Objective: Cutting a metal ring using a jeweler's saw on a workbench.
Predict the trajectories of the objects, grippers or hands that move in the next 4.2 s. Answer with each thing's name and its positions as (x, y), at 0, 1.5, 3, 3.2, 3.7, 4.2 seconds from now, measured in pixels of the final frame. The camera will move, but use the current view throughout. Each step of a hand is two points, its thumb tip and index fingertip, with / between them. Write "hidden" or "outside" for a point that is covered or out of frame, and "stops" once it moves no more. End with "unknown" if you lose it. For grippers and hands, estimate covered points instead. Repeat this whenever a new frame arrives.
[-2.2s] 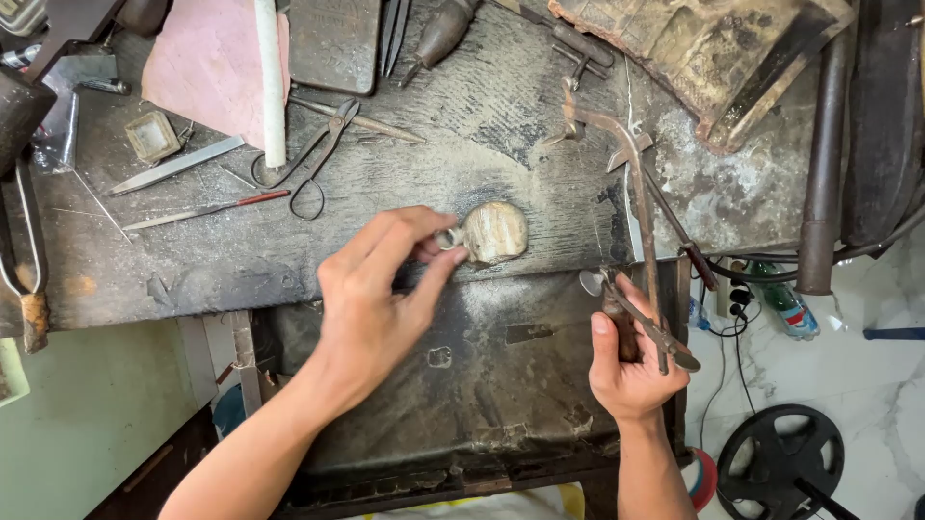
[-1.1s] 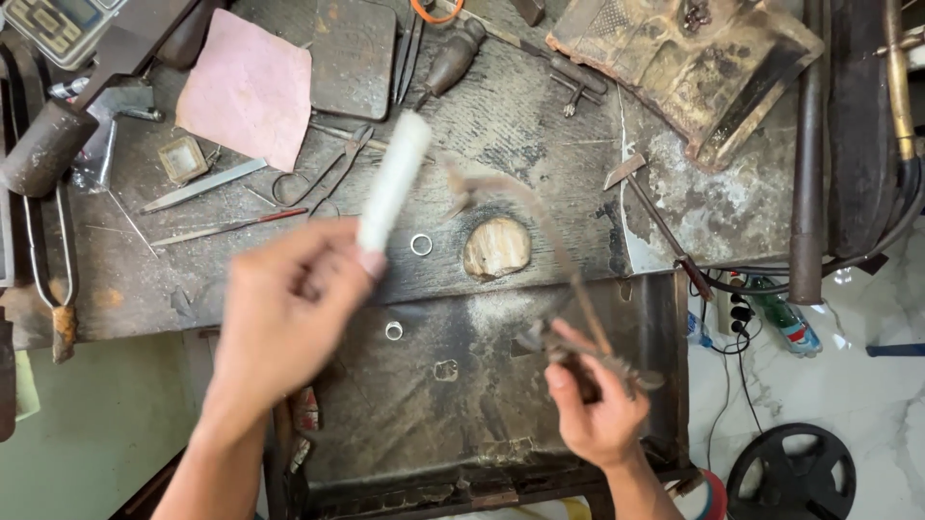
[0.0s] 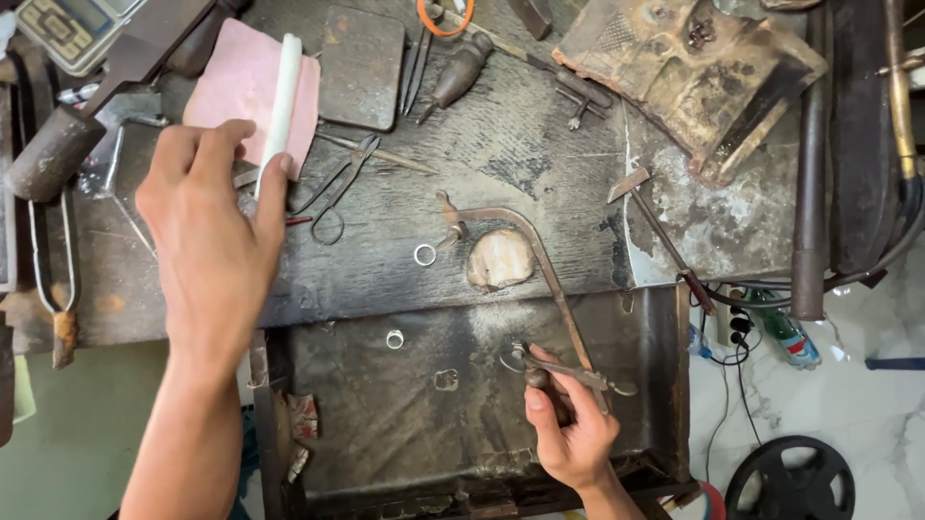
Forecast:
jeweler's saw: (559, 300) (527, 278) (514, 277) (514, 279) (525, 304) (528, 308)
silver ring: (425, 254) (502, 261) stops
left hand: (277, 154)/(249, 130) (507, 265)/(508, 253) (498, 256)/(504, 253) (498, 254)/(501, 259) stops
right hand: (535, 395)/(536, 365) (545, 366)/(552, 335) (538, 359)/(545, 332) (534, 362)/(543, 335) (547, 386)/(550, 362) (552, 389)/(558, 360)

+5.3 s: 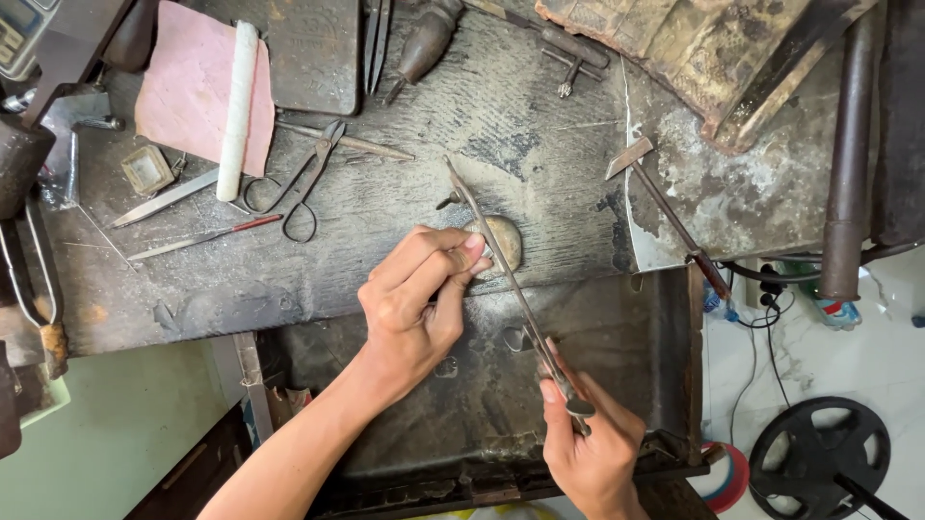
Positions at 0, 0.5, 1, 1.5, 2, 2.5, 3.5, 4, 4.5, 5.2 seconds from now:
jeweler's saw: (519, 296) (506, 267) (510, 273) (532, 277) (511, 272) (505, 268) (515, 286) (514, 275) (525, 299) (529, 309)
right hand: (547, 388)/(552, 354) (532, 359)/(536, 329) (534, 366)/(540, 332) (555, 374)/(558, 342) (541, 366)/(545, 330) (535, 358)/(540, 324) (543, 372)/(549, 340) (540, 360)/(543, 328) (553, 381)/(555, 345) (559, 391)/(561, 356)

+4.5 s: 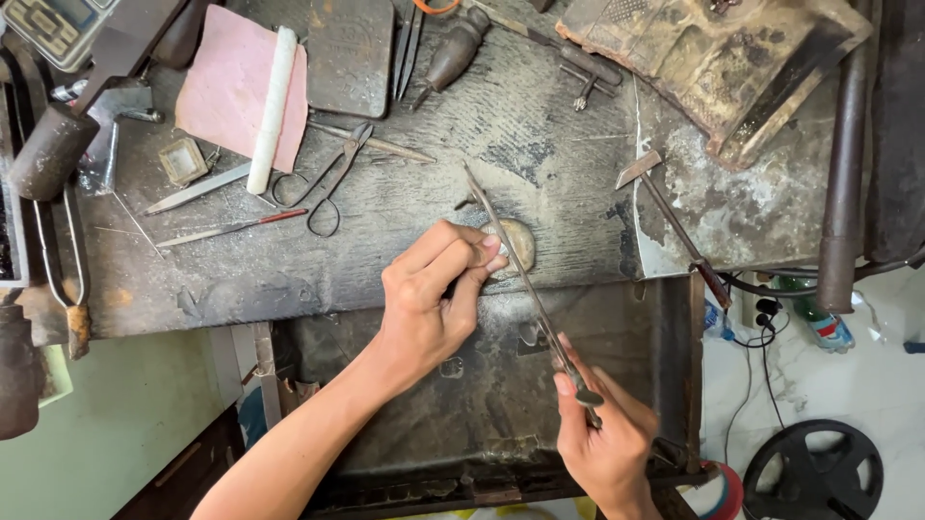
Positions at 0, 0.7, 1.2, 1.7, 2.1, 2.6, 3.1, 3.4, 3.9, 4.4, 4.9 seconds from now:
jeweler's saw: (535, 300) (538, 311) (520, 279) (523, 272) (517, 268) (525, 294) (513, 271) (513, 269) (527, 298) (530, 300) (518, 274)
left hand: (492, 252)/(482, 271) (495, 252)/(482, 272) (502, 255)/(495, 245) (498, 254)/(491, 259) (499, 253)/(490, 268) stops
right hand: (559, 380)/(562, 346) (565, 390)/(568, 357) (544, 365)/(553, 332) (546, 362)/(553, 329) (540, 358)/(549, 327) (547, 377)/(556, 343) (543, 362)/(548, 326) (543, 355)/(550, 321) (552, 379)/(558, 344) (555, 382)/(559, 348) (546, 362)/(548, 333)

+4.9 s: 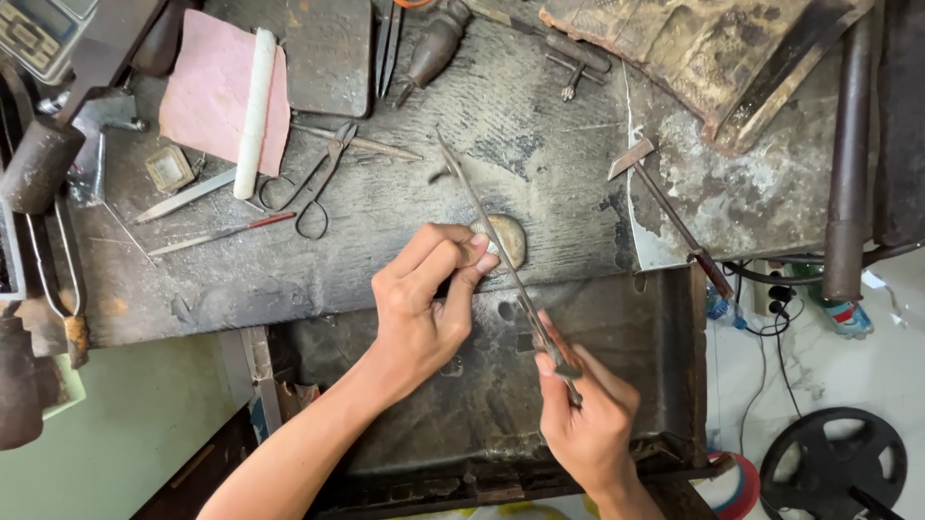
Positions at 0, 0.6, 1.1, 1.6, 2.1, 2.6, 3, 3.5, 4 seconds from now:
jeweler's saw: (510, 270) (518, 291) (533, 278) (526, 276) (518, 275) (513, 273) (506, 269) (512, 279) (520, 292)
left hand: (486, 250)/(478, 266) (486, 253)/(478, 268) (490, 254)/(487, 245) (492, 255)/(484, 256) (486, 256)/(486, 261) (491, 256)/(486, 249) (490, 252)/(484, 259) (486, 249)/(477, 269) (488, 251)/(478, 269)
right hand: (541, 359)/(542, 329) (548, 375)/(553, 340) (562, 374)/(565, 346) (550, 370)/(557, 338) (551, 368)/(555, 334) (545, 364)/(549, 329) (539, 359)/(545, 327) (540, 367)/(547, 334) (547, 378)/(552, 342)

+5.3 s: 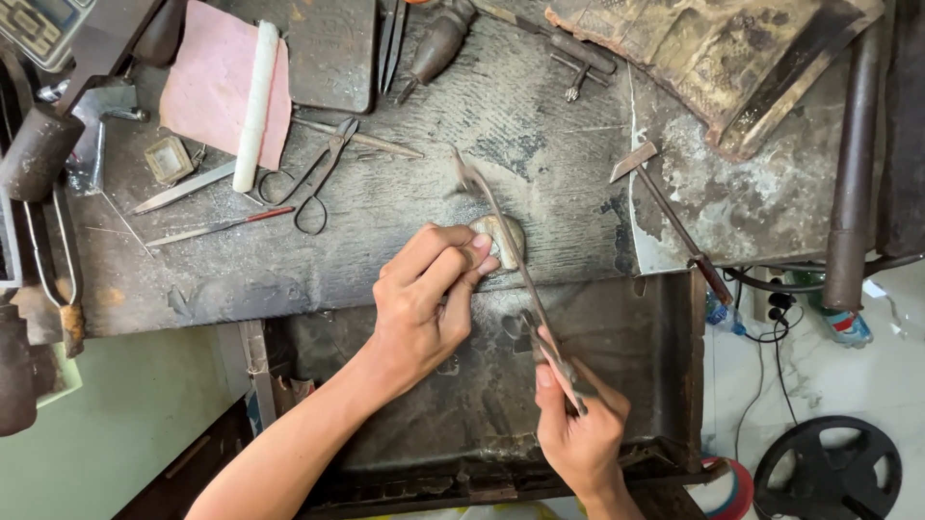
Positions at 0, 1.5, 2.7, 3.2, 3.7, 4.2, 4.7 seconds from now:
jeweler's saw: (529, 285) (588, 281) (476, 313) (576, 283) (612, 274) stops
silver ring: (490, 251) (426, 237) (426, 237) (426, 237) (466, 243) (494, 267) (483, 282)
white wax stick: (256, 107) (256, 107) (420, 312) (268, 151) stops
left hand: (485, 251)/(479, 266) (398, 237)/(404, 220) (394, 340)/(410, 350) (283, 195)/(263, 165) (477, 260)/(478, 227) (499, 293)/(500, 248) (500, 301)/(499, 265)
right hand: (542, 374)/(542, 340) (582, 379)/(580, 355) (504, 412)/(504, 373) (551, 393)/(559, 364) (563, 386)/(576, 351) stops

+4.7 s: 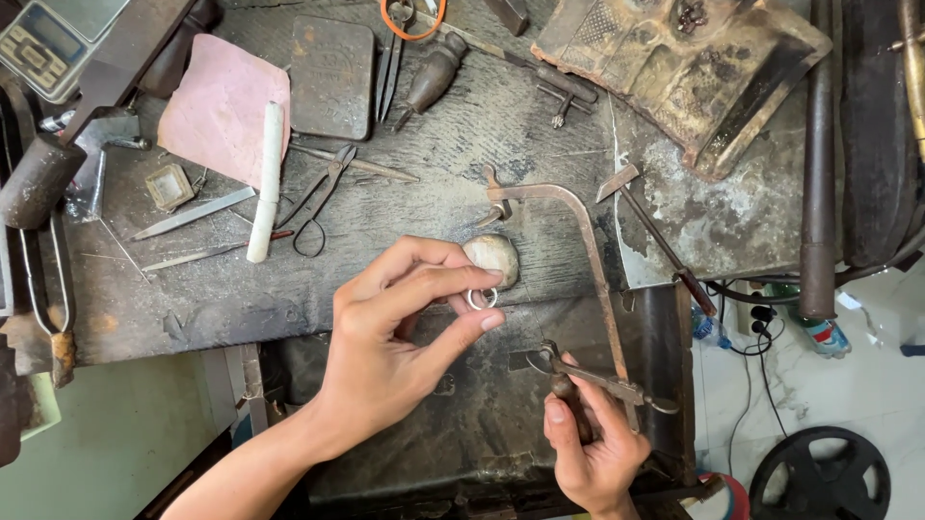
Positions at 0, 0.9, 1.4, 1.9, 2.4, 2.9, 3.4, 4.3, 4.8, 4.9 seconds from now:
jeweler's saw: (601, 289) (601, 291) (604, 290) (569, 277) (541, 284) (539, 296) (543, 303) (538, 300) (529, 279) (530, 285)
silver ring: (481, 298) (501, 297) (495, 291) (493, 268) stops
left hand: (498, 316)/(496, 281) (509, 317)/(496, 305) (507, 313)/(485, 274) (502, 279)/(486, 266) (493, 278)/(488, 268) (487, 272)/(485, 272) stops
right hand: (557, 403)/(570, 369) (555, 406)/(569, 369) (558, 408)/(573, 373) (547, 405)/(577, 349) (549, 397)/(547, 367) (547, 407)/(546, 379) (561, 414)/(559, 387) (554, 412)/(552, 378) (547, 395)/(545, 360) (548, 402)/(547, 366)

